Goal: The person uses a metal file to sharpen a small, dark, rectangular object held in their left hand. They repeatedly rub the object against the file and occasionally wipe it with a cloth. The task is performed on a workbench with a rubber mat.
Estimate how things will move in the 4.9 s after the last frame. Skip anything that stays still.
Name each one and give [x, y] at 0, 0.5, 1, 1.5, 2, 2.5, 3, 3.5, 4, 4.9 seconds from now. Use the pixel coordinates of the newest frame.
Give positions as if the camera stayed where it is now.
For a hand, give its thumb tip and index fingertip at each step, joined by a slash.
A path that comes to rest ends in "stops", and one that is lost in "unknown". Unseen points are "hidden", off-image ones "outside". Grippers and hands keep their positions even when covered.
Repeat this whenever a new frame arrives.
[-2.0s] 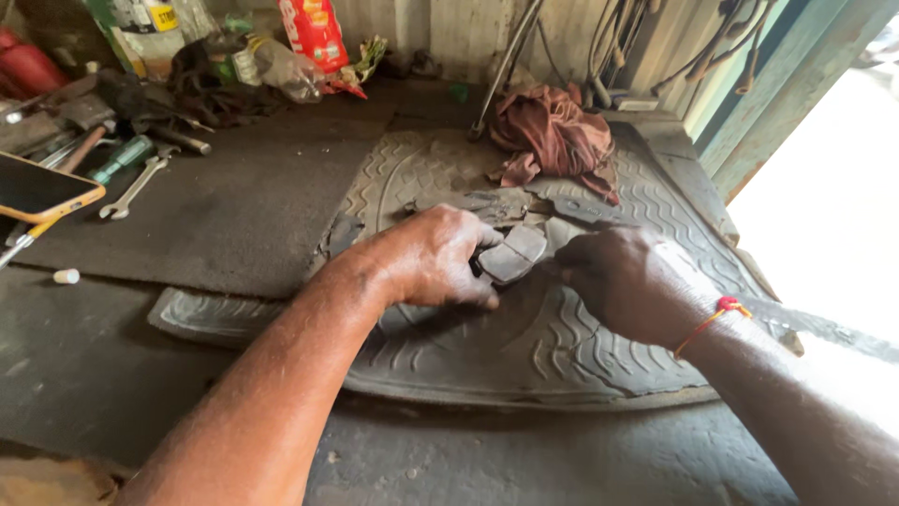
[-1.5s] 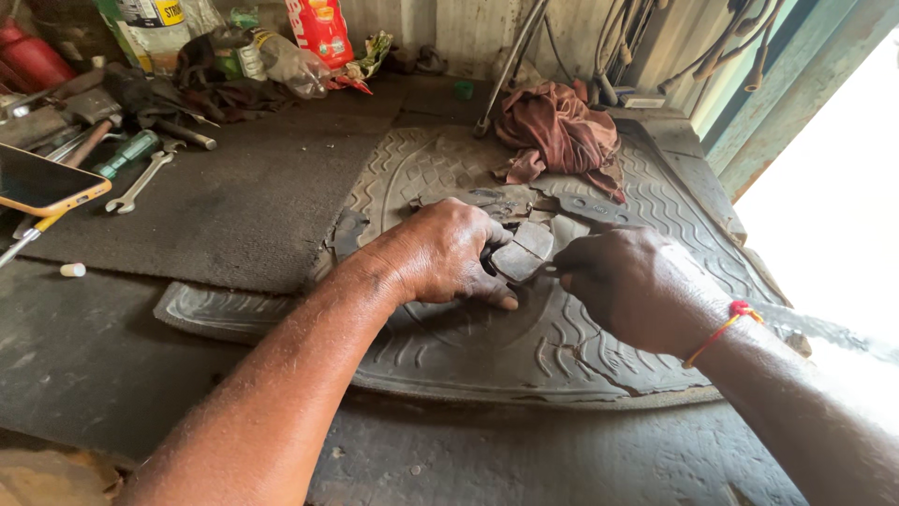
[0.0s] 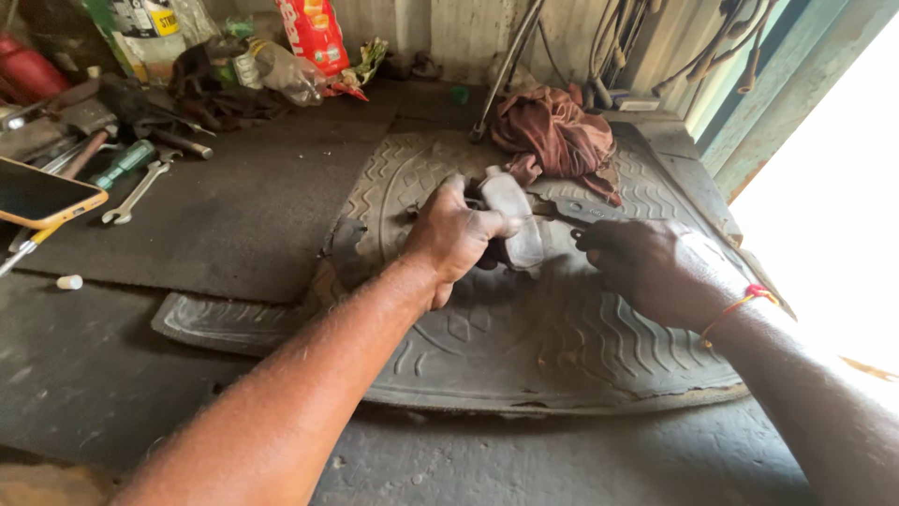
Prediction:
dark grey brake pad: [513, 221] [499, 235] stops
long flat metal file blade: [751, 309] [756, 306] [807, 328] [786, 332] [770, 337] [775, 346] [774, 354] [777, 362] [787, 352] [775, 339]
left hand: [509, 225]/[493, 202] [498, 222]/[473, 193] [493, 219]/[473, 190] [496, 218]/[474, 189] [495, 218]/[474, 186] [496, 214]/[475, 185] [494, 217]/[471, 189] [494, 220]/[470, 190] [494, 220]/[470, 190] [490, 216]/[488, 198]
right hand: [597, 258]/[584, 240] [575, 270]/[569, 246] [569, 294]/[571, 277] [558, 295]/[553, 280] [556, 290]/[551, 277] [553, 284]/[550, 272] [545, 285]/[545, 275] [547, 290]/[542, 281] [553, 293]/[547, 276] [558, 285]/[544, 272]

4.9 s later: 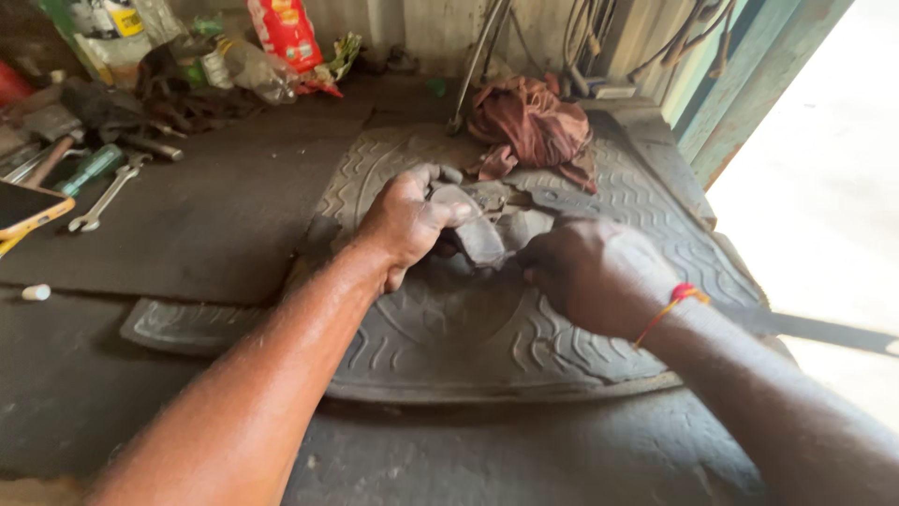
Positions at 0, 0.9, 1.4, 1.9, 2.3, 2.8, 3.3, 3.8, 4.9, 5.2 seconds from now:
dark grey brake pad: [472, 229] [465, 251] [451, 259] [453, 260] [456, 257] [460, 257] [456, 264] [447, 303] stops
long flat metal file blade: [744, 319] [749, 321] [724, 315] [712, 329] [711, 331] [717, 330] [763, 343] [511, 255] [477, 240] [481, 249]
left hand: [465, 209]/[463, 191] [468, 235]/[447, 210] [456, 251]/[433, 244] [461, 250]/[441, 247] [463, 247]/[445, 244] [463, 247]/[443, 247] [459, 254]/[437, 246] [472, 281]/[468, 286] [478, 274]/[485, 276] [482, 277]/[470, 293]
right hand: [534, 275]/[520, 262] [540, 255]/[537, 230] [521, 259]/[517, 231] [508, 265]/[508, 252] [511, 265]/[513, 249] [514, 268]/[518, 255] [537, 241]/[536, 223] [515, 265]/[514, 253] [488, 244]/[497, 241] [497, 258]/[500, 253]

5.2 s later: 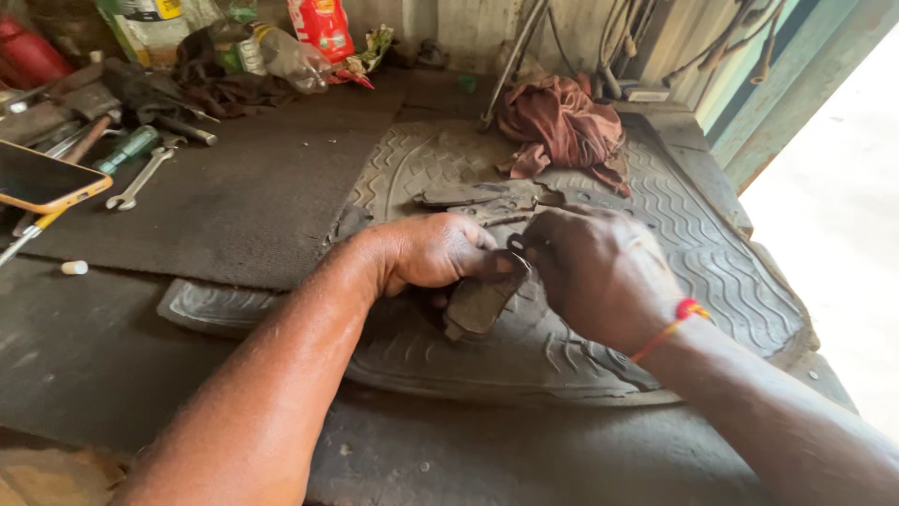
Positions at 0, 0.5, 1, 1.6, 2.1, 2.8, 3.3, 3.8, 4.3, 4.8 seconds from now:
long flat metal file blade: [517, 243] [517, 248] [521, 244] [519, 245] [532, 231] [517, 241] [522, 243] [527, 233] [528, 226] [524, 240]
right hand: [533, 253]/[536, 248] [532, 252]/[531, 245] [531, 251]/[535, 240] [532, 244]/[543, 238] [539, 234]/[550, 221] [526, 244]/[535, 234] [535, 246]/[542, 233] [536, 240]/[545, 230] [535, 231]/[545, 224] [532, 246]/[536, 236]

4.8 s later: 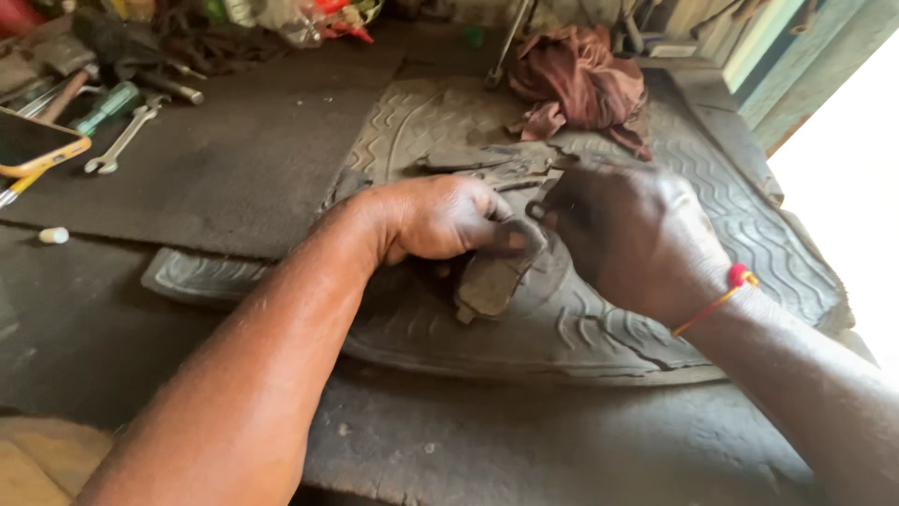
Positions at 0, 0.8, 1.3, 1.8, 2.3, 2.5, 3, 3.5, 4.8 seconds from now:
dark grey brake pad: [497, 273] [488, 279] [492, 276] [493, 280] [491, 277] [493, 271] [506, 210] [512, 227] [515, 239]
long flat metal file blade: [537, 211] [538, 234] [543, 223] [567, 218] [805, 321] [824, 304] [827, 304] [593, 226] [830, 254]
left hand: [521, 249]/[521, 255] [523, 251]/[509, 261] [517, 247]/[501, 260] [522, 254]/[507, 265] [520, 249]/[506, 262] [515, 245]/[516, 252] [520, 234]/[525, 205] [499, 272]/[516, 208] [494, 279]/[494, 219]
right hand: [546, 217]/[551, 206] [550, 238]/[556, 237] [554, 227]/[557, 217] [574, 217]/[588, 210] [540, 240]/[556, 239] [570, 243]/[580, 238] [589, 216]/[596, 208] [593, 242]/[596, 216] [583, 244]/[571, 228]

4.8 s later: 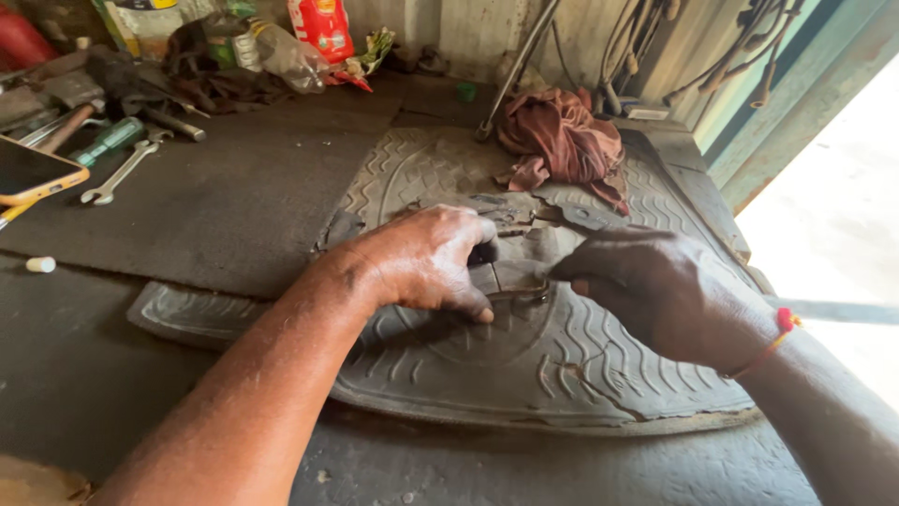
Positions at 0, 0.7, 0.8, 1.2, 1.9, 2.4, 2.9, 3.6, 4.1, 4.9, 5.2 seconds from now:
long flat metal file blade: [801, 309] [748, 274] [754, 270] [749, 268] [749, 276] [815, 353] [803, 344] [535, 277] [517, 277] [525, 279] [492, 267]
left hand: [481, 317]/[482, 256] [485, 317]/[488, 259] [483, 315]/[484, 257] [479, 317]/[479, 261] [478, 319]/[481, 264] [470, 285]/[486, 226] [493, 268]/[481, 245] [492, 335]/[470, 253] [491, 331]/[469, 266] [488, 329]/[472, 286] [492, 330]/[474, 274]
right hand: [569, 286]/[558, 269] [541, 290]/[523, 281] [546, 287]/[528, 281] [540, 280]/[520, 268] [536, 277]/[525, 265] [553, 314]/[538, 293] [545, 320]/[518, 297] [547, 288]/[533, 262] [532, 286]/[520, 277] [535, 297]/[527, 280] [518, 283]/[504, 270]

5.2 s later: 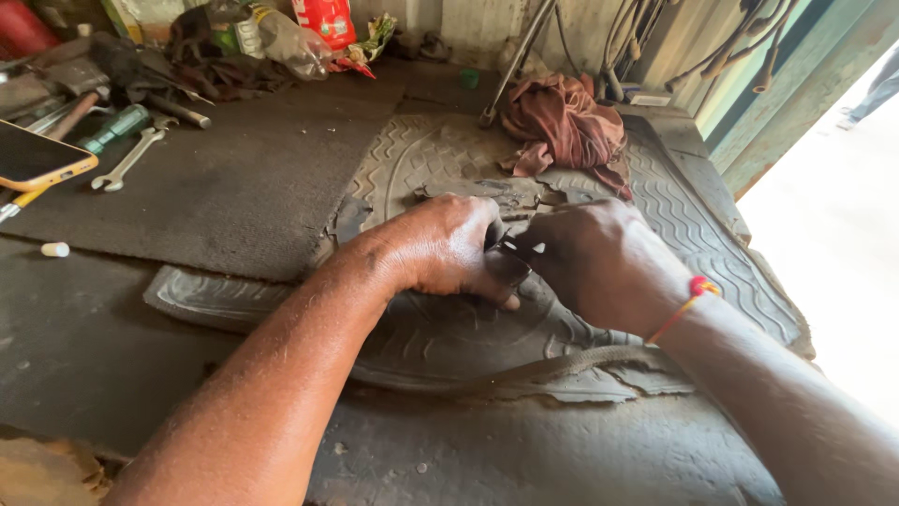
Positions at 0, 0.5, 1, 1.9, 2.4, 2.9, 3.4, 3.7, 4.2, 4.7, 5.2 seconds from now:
dark grey brake pad: [507, 261] [507, 257] [515, 251] [514, 254] [540, 236] [545, 234] [549, 234] [546, 234] [548, 233] [541, 235] [538, 241]
long flat metal file blade: [511, 246] [516, 247] [528, 248] [520, 243] [852, 329] [813, 284] [805, 273] [795, 267] [797, 265] [774, 250] [782, 253]
left hand: [511, 308]/[492, 253] [507, 307]/[487, 247] [511, 308]/[490, 248] [515, 313]/[497, 236] [515, 277]/[525, 211] [522, 263]/[531, 232] [536, 250]/[527, 241] [550, 241]/[526, 242] [553, 241]/[517, 246] [536, 242]/[508, 248] [526, 253]/[519, 251]
right hand: [537, 262]/[523, 249] [539, 262]/[524, 248] [549, 259]/[536, 248] [538, 256]/[525, 243] [648, 204]/[643, 194] [615, 221]/[608, 208] [611, 223]/[601, 210] [596, 217]/[588, 215] [605, 222]/[597, 217] [574, 216]/[569, 210] [576, 225]/[568, 222]

